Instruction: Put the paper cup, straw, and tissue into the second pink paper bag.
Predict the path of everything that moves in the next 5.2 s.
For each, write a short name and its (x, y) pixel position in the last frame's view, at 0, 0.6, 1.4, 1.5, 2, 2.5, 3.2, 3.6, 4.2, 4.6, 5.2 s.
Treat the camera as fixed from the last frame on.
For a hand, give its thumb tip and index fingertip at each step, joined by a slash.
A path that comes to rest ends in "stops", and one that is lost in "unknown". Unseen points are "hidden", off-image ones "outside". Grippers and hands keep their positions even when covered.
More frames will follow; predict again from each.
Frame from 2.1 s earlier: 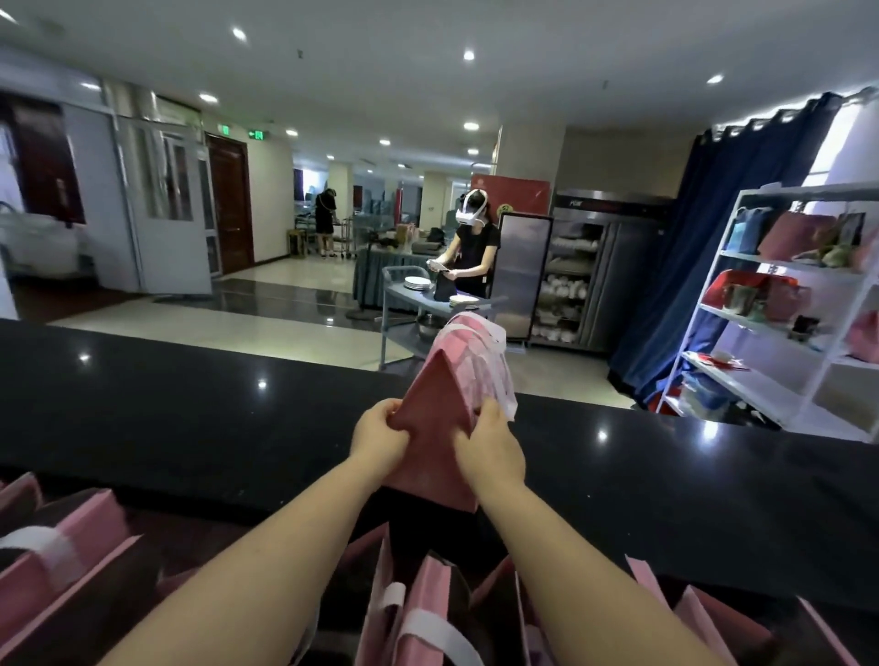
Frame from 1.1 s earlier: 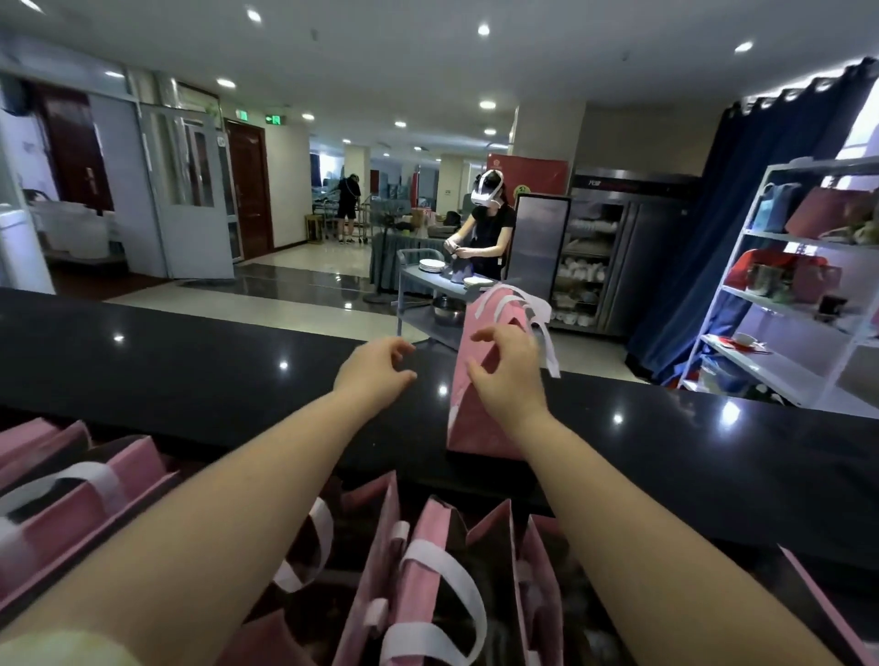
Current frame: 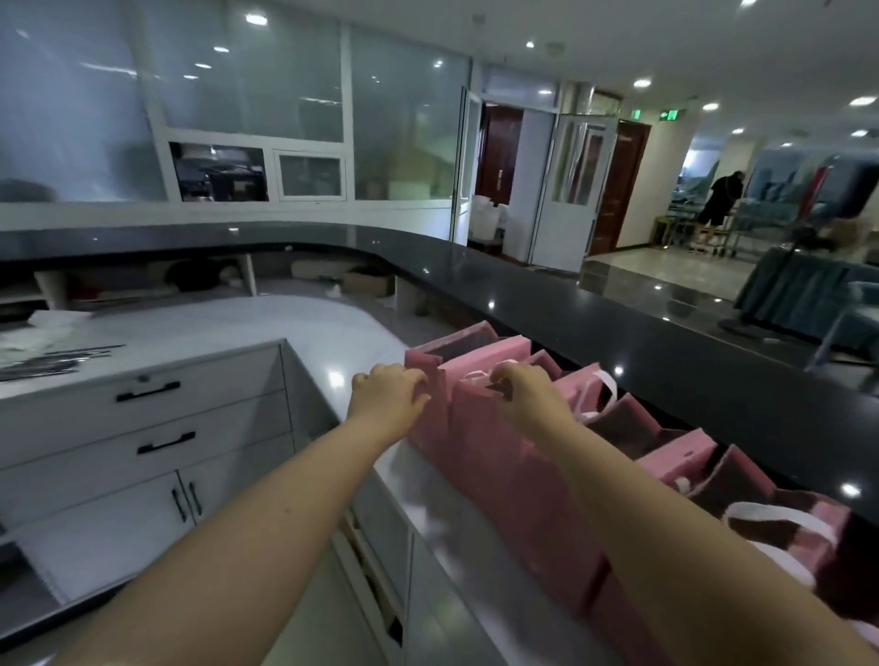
pink paper bag with cat print: (439, 384) (446, 377) (306, 321) (268, 315) (155, 308) (159, 296) (175, 294) (198, 293) (203, 306) (191, 314) (191, 313)
left hand: (428, 391)/(424, 379) (414, 366)/(428, 343) (264, 291)/(256, 296) (220, 286)/(215, 288) (94, 279)/(96, 279) (110, 262)/(111, 263) (150, 277)/(138, 269) (178, 294)/(174, 284) (143, 274)/(143, 273) (130, 305)/(122, 296) (131, 313)/(123, 308)
right hand: (498, 397)/(490, 381) (511, 349)/(496, 337) (342, 283)/(339, 278) (303, 273)/(303, 271) (191, 259)/(189, 258) (191, 245)/(189, 246) (164, 288)/(180, 270) (214, 278)/(222, 272) (200, 295)/(201, 287) (200, 292)/(207, 289) (203, 288)/(208, 282)

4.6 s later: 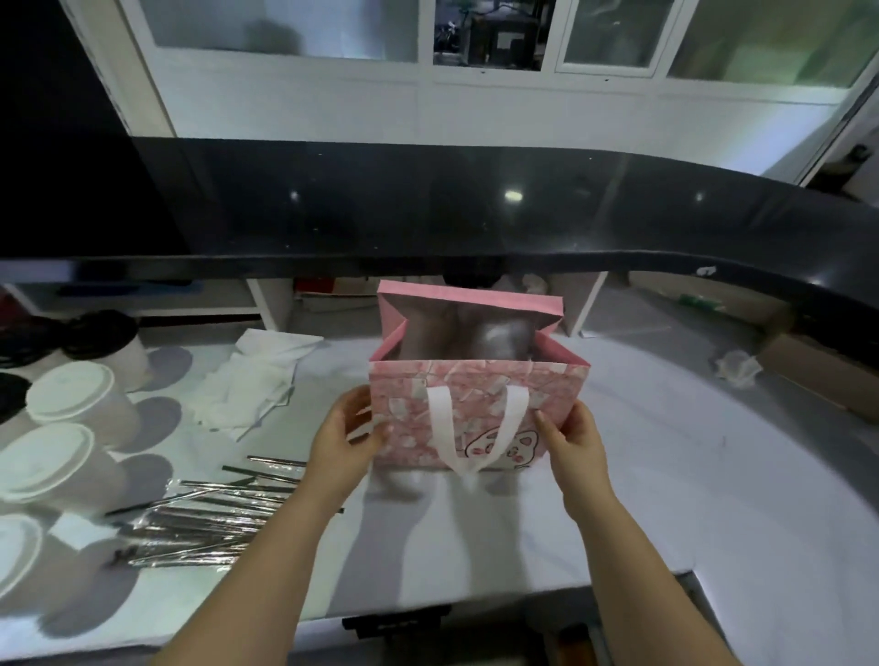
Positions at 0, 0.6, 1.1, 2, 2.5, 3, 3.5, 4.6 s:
pink paper bag with cat print: (474, 384) (471, 374) (481, 369) (481, 369) (481, 369) (493, 397) (481, 402) (481, 389)
brown paper cup with black lid: outside outside outside outside outside (453, 277) (470, 373) hidden
left hand: (393, 424)/(379, 392) (391, 440)/(376, 415) (210, 318)/(198, 280) outside outside (389, 329)/(400, 329) (425, 423)/(419, 295) (219, 352)/(204, 313)
right hand: (536, 413)/(546, 398) (544, 406)/(557, 386) (315, 303)/(299, 262) outside outside (442, 288)/(440, 203) (457, 386)/(453, 331) (273, 326)/(259, 287)

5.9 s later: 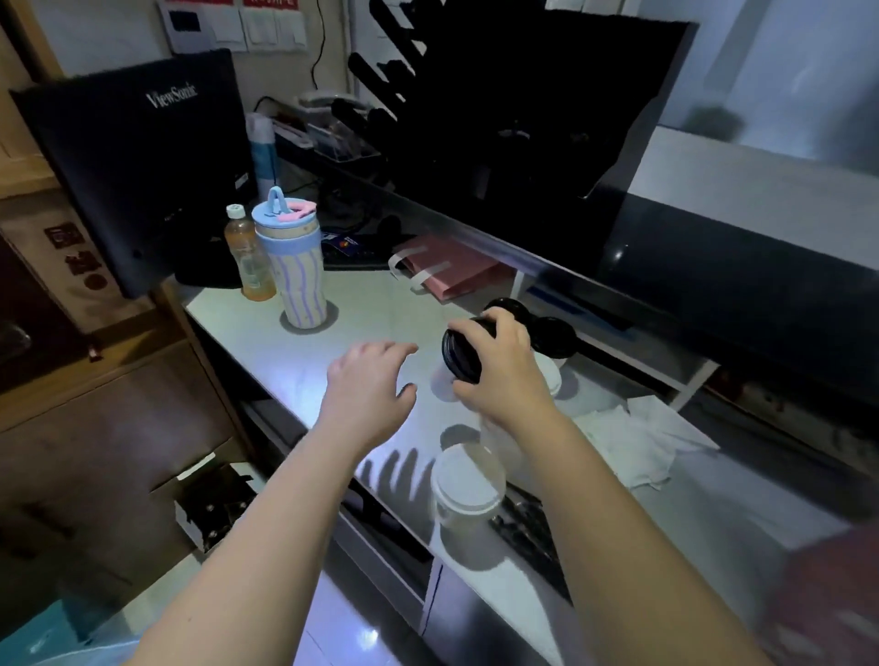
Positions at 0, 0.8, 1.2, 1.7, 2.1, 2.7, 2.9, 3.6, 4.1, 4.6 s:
pink paper bag with cat print: (831, 604) outside outside outside outside outside stops
white paper cup with black lid: (464, 358) outside outside hidden hidden hidden outside hidden hidden hidden
black wrapped straws: (653, 587) (653, 587) (653, 587) (653, 587) (653, 587) (653, 587) (653, 587) (633, 544) (640, 540) (719, 466)
left hand: (412, 378)/(413, 340) outside outside outside outside outside (705, 468)/(720, 440) (565, 553)/(588, 522) (581, 532)/(602, 505) (664, 463)/(677, 433)
right hand: (458, 379)/(452, 322) outside outside outside outside outside (819, 512)/(794, 463) (696, 581)/(679, 571) (651, 571)/(660, 580) (768, 507)/(758, 504)

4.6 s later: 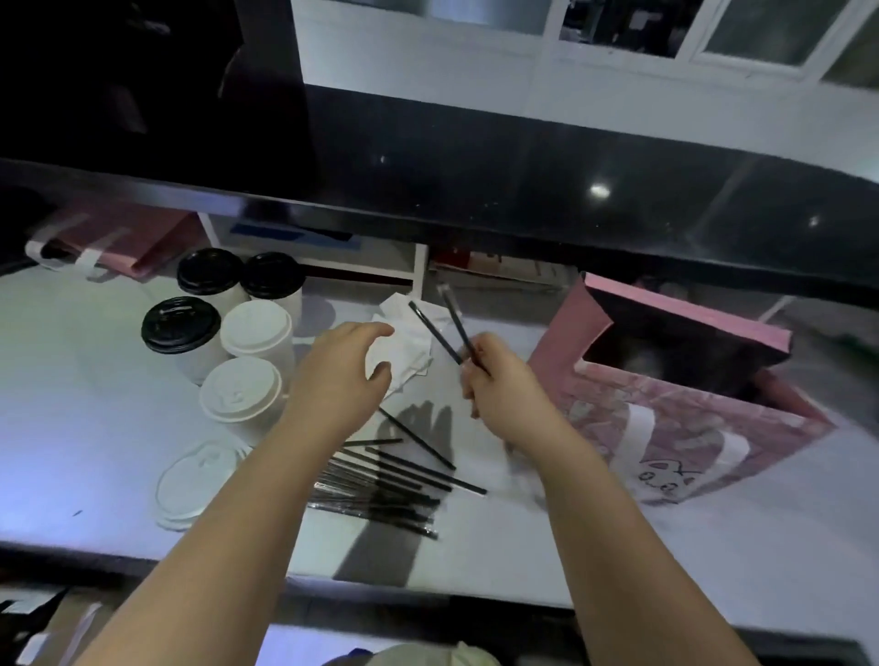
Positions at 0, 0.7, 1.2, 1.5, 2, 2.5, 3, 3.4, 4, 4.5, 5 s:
pink paper bag with cat print: (673, 398) (637, 411) (623, 393) (622, 381) (622, 381) (622, 381) (622, 381) (622, 381) (637, 379) (660, 379) (655, 379)
white tissue: (402, 349) (402, 349) (402, 349) (402, 349) (402, 349) (380, 330) (384, 293) (576, 171) (649, 304) (627, 335) (627, 335)
left hand: (385, 362)/(389, 328) (611, 350)/(623, 293) (594, 355)/(603, 269) (513, 291)/(511, 253) (372, 370)/(367, 335) (361, 354)/(359, 330) (339, 303)/(337, 271) (512, 256)/(519, 238) (621, 353)/(632, 270) (582, 300)/(573, 297) (587, 383)/(570, 352)
right hand: (469, 359)/(459, 361) (676, 354)/(658, 339) (651, 356)/(634, 305) (582, 307)/(562, 272) (416, 362)/(405, 345) (378, 356)/(378, 346) (400, 278)/(400, 280) (603, 183)/(601, 175) (659, 317)/(643, 299) (798, 338)/(804, 320) (722, 369)/(724, 357)

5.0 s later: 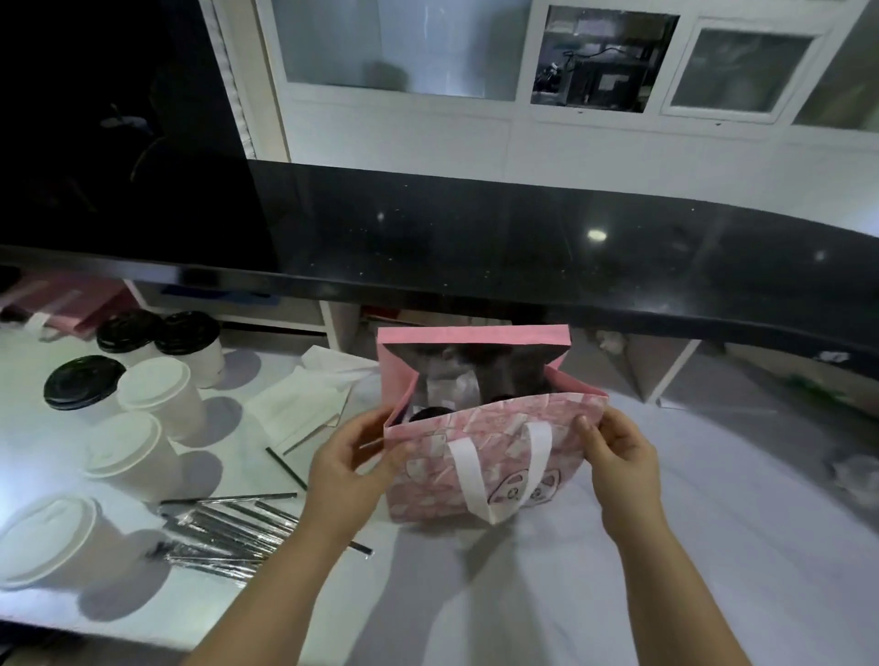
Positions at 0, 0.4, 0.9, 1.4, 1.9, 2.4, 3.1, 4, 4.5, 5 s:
pink paper bag with cat print: (483, 433) (474, 471) (466, 476) (460, 470) (458, 474) (457, 478) (463, 489) (482, 462) (484, 447) (485, 443)
left hand: (415, 438)/(400, 407) (383, 453)/(389, 427) (378, 453)/(376, 437) (381, 406)/(386, 407) (375, 422)/(352, 401) (408, 426)/(395, 408) (435, 410)/(429, 414) (391, 400)/(386, 370) (394, 458)/(398, 439) (391, 480)/(393, 462)
right hand: (579, 420)/(573, 407) (570, 454)/(568, 450) (560, 446)/(561, 452) (546, 418)/(551, 415) (547, 421)/(574, 396) (521, 424)/(529, 394) (509, 429)/(509, 427) (582, 410)/(583, 382) (553, 487)/(553, 458) (554, 499)/(555, 484)

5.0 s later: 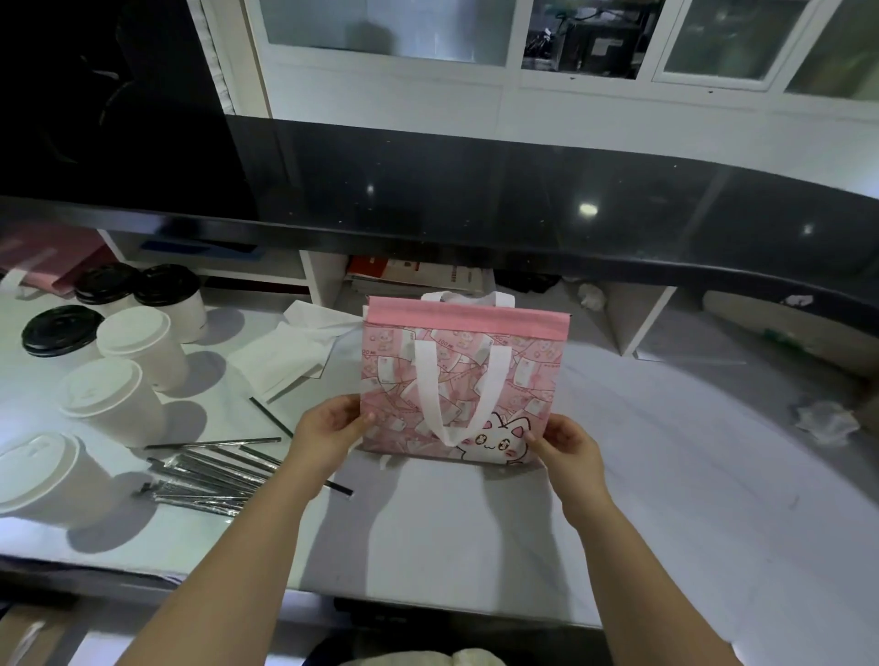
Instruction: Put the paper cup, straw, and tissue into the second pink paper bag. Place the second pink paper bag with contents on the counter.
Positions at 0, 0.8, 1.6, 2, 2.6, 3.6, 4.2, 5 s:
pink paper bag with cat print: (461, 382) (486, 332) outside hidden hidden hidden hidden hidden
left hand: (371, 420)/(373, 403) (385, 368)/(390, 354) (835, 511)/(870, 514) unknown
right hand: (528, 435)/(529, 421) (569, 398)/(571, 393) outside unknown

